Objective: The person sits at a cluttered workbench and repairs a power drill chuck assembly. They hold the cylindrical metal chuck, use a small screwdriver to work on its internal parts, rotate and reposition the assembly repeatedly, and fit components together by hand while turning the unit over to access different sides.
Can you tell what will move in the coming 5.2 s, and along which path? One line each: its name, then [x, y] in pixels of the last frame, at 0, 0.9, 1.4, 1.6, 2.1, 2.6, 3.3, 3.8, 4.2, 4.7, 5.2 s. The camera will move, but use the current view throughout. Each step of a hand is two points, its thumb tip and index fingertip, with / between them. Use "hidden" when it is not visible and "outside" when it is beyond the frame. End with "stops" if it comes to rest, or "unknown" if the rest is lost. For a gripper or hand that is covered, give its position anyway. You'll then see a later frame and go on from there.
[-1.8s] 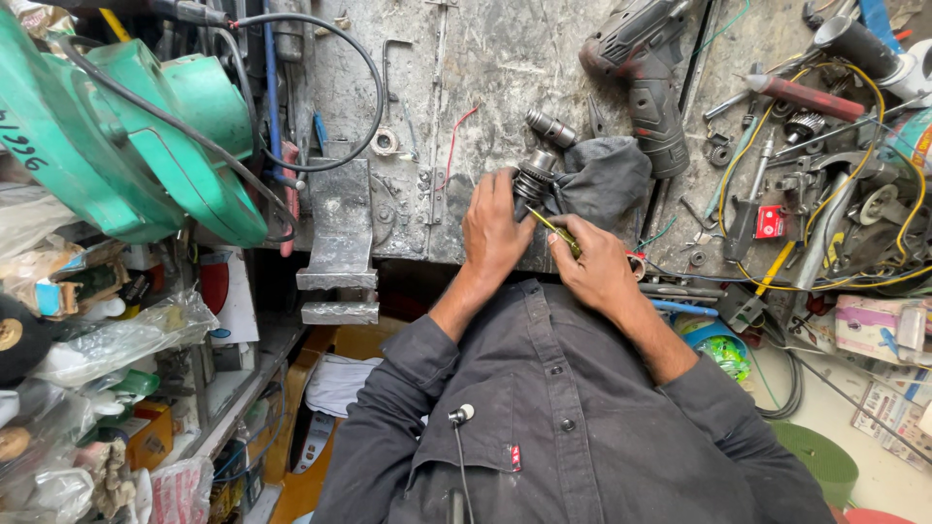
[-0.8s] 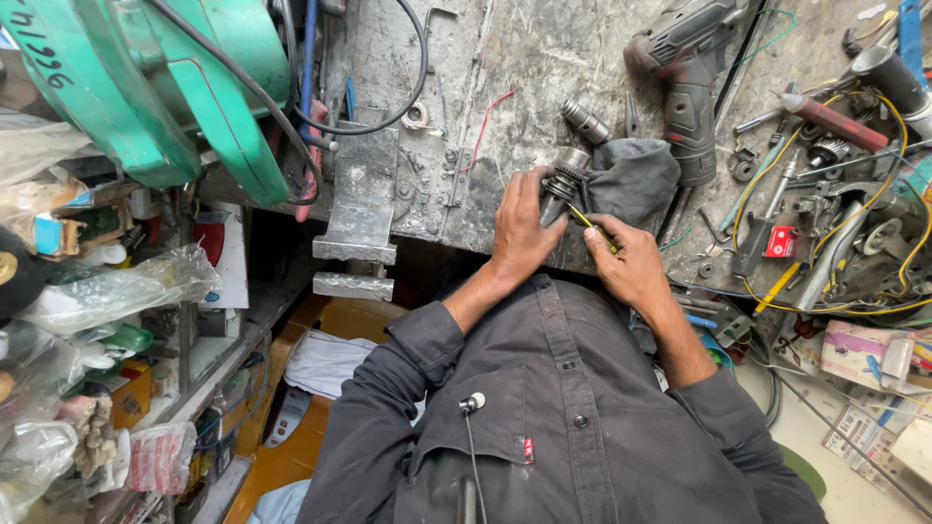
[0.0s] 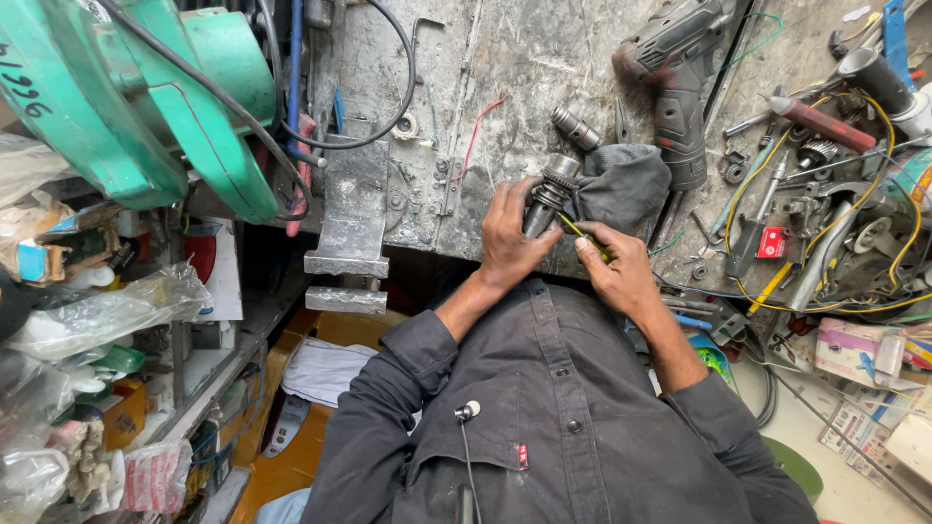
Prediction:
geared metal chuck assembly with spring: [549, 194] [586, 259] [590, 266] [575, 240] [567, 269] [571, 288] [574, 287] [551, 272] [535, 243] [520, 221] [532, 236]
small yellow screwdriver: [585, 239] [617, 300] [621, 308] [607, 295] [625, 278] [628, 284] [625, 279] [605, 240] [595, 231] [605, 214] [603, 227]
left hand: [560, 221]/[541, 169] [584, 292]/[566, 233] [590, 301]/[571, 240] [572, 281]/[562, 222] [555, 286]/[563, 241] [541, 285]/[560, 253] [546, 290]/[550, 255] [527, 275]/[547, 239] [512, 250]/[527, 215] [525, 228]/[518, 191] [518, 242]/[525, 203]
right hand: [581, 242]/[575, 226] [614, 309]/[608, 296] [618, 315]/[611, 298] [611, 306]/[606, 290] [585, 298]/[606, 261] [600, 292]/[610, 277] [599, 289]/[606, 271] [604, 253]/[592, 230] [588, 236]/[596, 213] [598, 218]/[612, 208] [602, 224]/[609, 211]

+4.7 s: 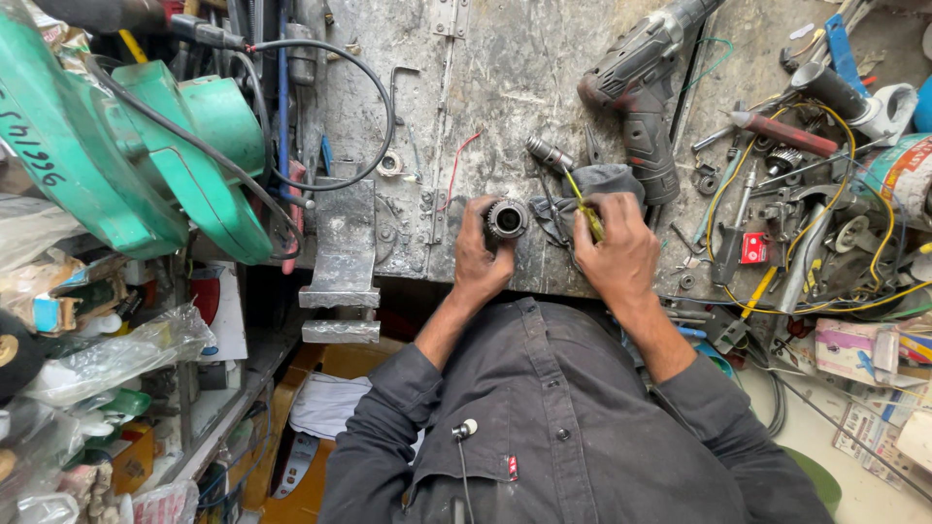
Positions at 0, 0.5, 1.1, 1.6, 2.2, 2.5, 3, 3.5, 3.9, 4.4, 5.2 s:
geared metal chuck assembly with spring: [505, 221] [518, 234] [523, 200] [526, 200] [533, 202] [534, 201] [518, 210] [529, 200] [520, 211] [512, 210] [511, 213]
small yellow screwdriver: [585, 208] [585, 221] [570, 243] [567, 243] [568, 241] [573, 240] [577, 241] [581, 242] [576, 245] [569, 247] [543, 234]
left hand: [511, 228]/[501, 192] [506, 242]/[508, 203] [531, 229]/[502, 177] [539, 236]/[517, 160] [542, 227]/[535, 148] [545, 219]/[542, 153] [547, 180]/[499, 173] [552, 149]/[524, 146] [532, 146]/[504, 180] [514, 166]/[497, 187] [505, 190]/[494, 197]
right hand: [579, 212]/[592, 201] [584, 218]/[589, 205] [565, 250]/[567, 232] [563, 250]/[560, 230] [566, 249]/[564, 228] [568, 245]/[567, 225] [571, 246]/[570, 227] [578, 242]/[572, 228] [574, 245]/[566, 232] [566, 247]/[560, 233] [538, 236]/[552, 241]

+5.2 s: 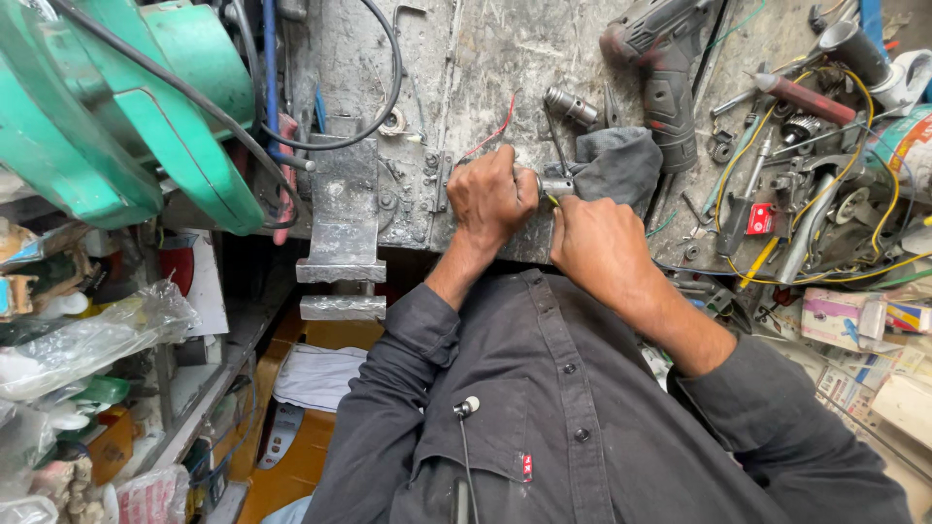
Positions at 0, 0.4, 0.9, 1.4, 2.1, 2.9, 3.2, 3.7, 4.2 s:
geared metal chuck assembly with spring: [527, 185] [525, 178] [519, 183] [521, 170] [509, 175] [517, 173] stops
small yellow screwdriver: [559, 208] [565, 203] [545, 202] [558, 190] [540, 200] [549, 195] stops
left hand: [522, 159]/[508, 167] [515, 158]/[504, 165] [504, 162]/[497, 166] [507, 155]/[500, 159] [501, 162]/[492, 164] stops
right hand: [554, 210]/[568, 215] [561, 204]/[560, 197] [541, 223]/[552, 219] [557, 192]/[556, 186] [535, 207]/[547, 215] [547, 199]/[552, 197] [538, 208]/[549, 216] [543, 209]/[543, 195] [551, 211]/[547, 191]

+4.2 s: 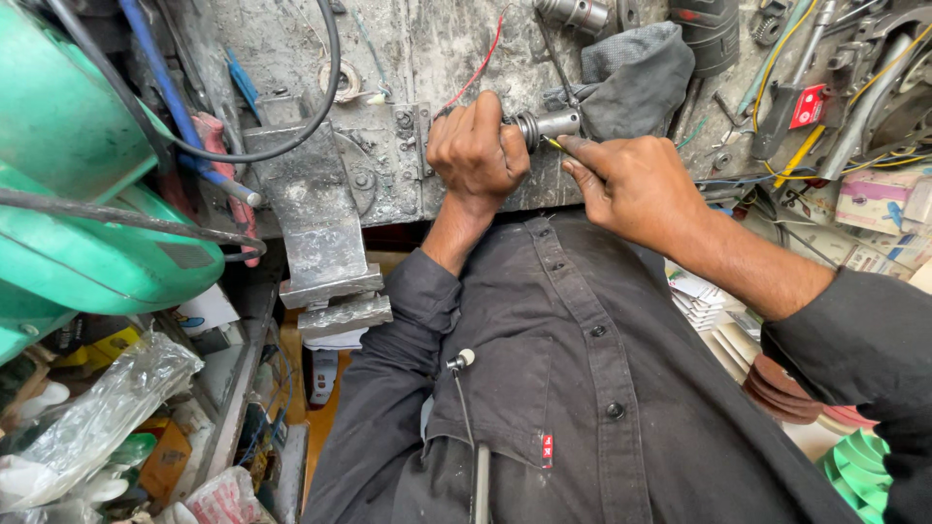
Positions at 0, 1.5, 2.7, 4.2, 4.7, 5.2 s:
right hand: [571, 170]/[563, 145] [582, 162]/[576, 140] [572, 168]/[569, 137] [575, 159]/[588, 145] [575, 163]/[587, 147] [580, 163]/[581, 139]

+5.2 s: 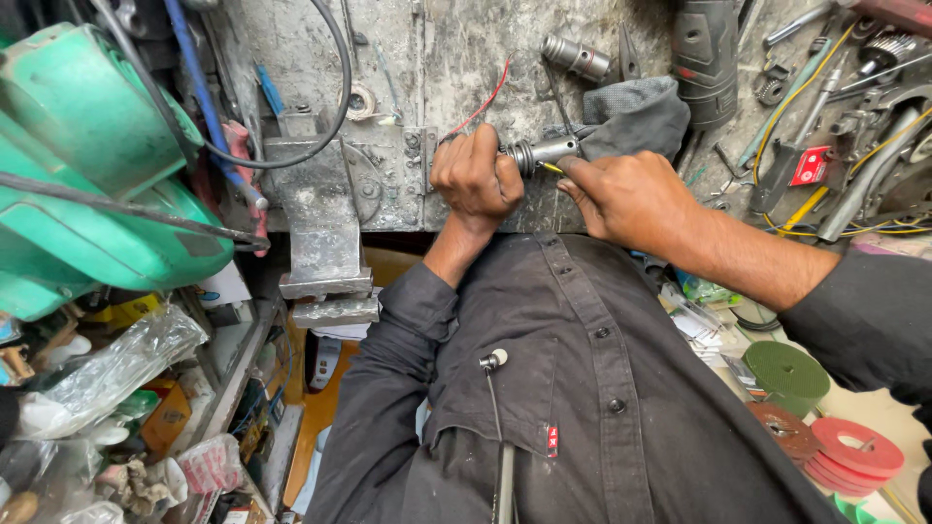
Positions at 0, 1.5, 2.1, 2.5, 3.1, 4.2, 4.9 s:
left hand: [498, 152]/[488, 159] [496, 151]/[487, 157] [501, 149]/[491, 153] [504, 148]/[490, 154] [500, 144]/[490, 148] [500, 146]/[490, 152] [539, 172]/[495, 149]
right hand: [564, 192]/[568, 171] [574, 190]/[579, 167] [556, 188]/[575, 177] [566, 201]/[573, 190] [558, 187]/[570, 181] [548, 187]/[558, 177] [566, 184]/[560, 165]

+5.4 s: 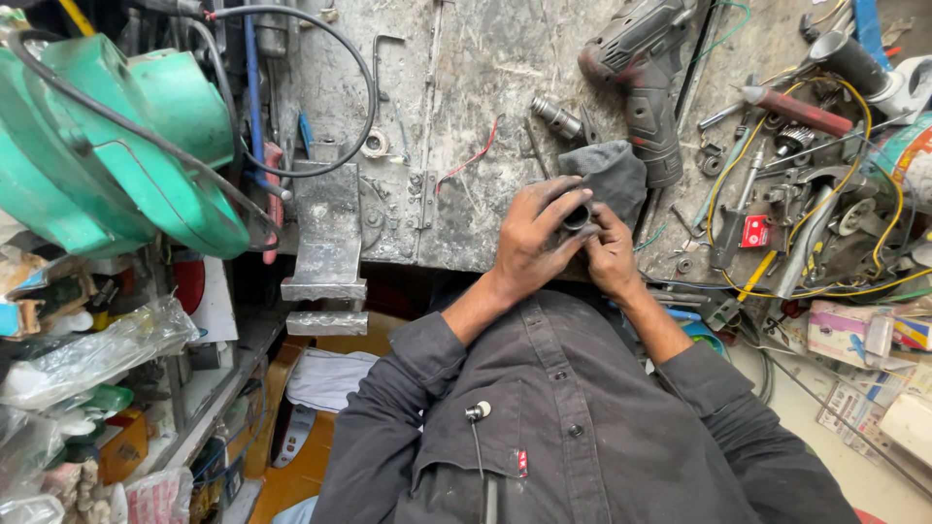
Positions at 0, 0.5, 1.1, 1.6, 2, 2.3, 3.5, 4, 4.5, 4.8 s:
geared metal chuck assembly with spring: [574, 218] [578, 222] [570, 221] [575, 223] [564, 219] [561, 220] [565, 229] [555, 229] [540, 222] [511, 191]
left hand: [589, 232]/[583, 191] [594, 242]/[575, 185] [590, 240]/[567, 183] [589, 244]/[572, 187] [582, 242]/[558, 184] [586, 246]/[556, 187] [596, 255]/[578, 200] [586, 249]/[553, 196] [575, 245]/[541, 194] [541, 212]/[508, 165]
right hand: [576, 217]/[567, 201] [582, 237]/[571, 218] [577, 232]/[567, 215] [581, 238]/[568, 216] [572, 231]/[563, 215] [572, 231]/[562, 220] [573, 243]/[559, 227] [568, 246]/[554, 224] [554, 250]/[548, 221] [547, 251]/[534, 219]

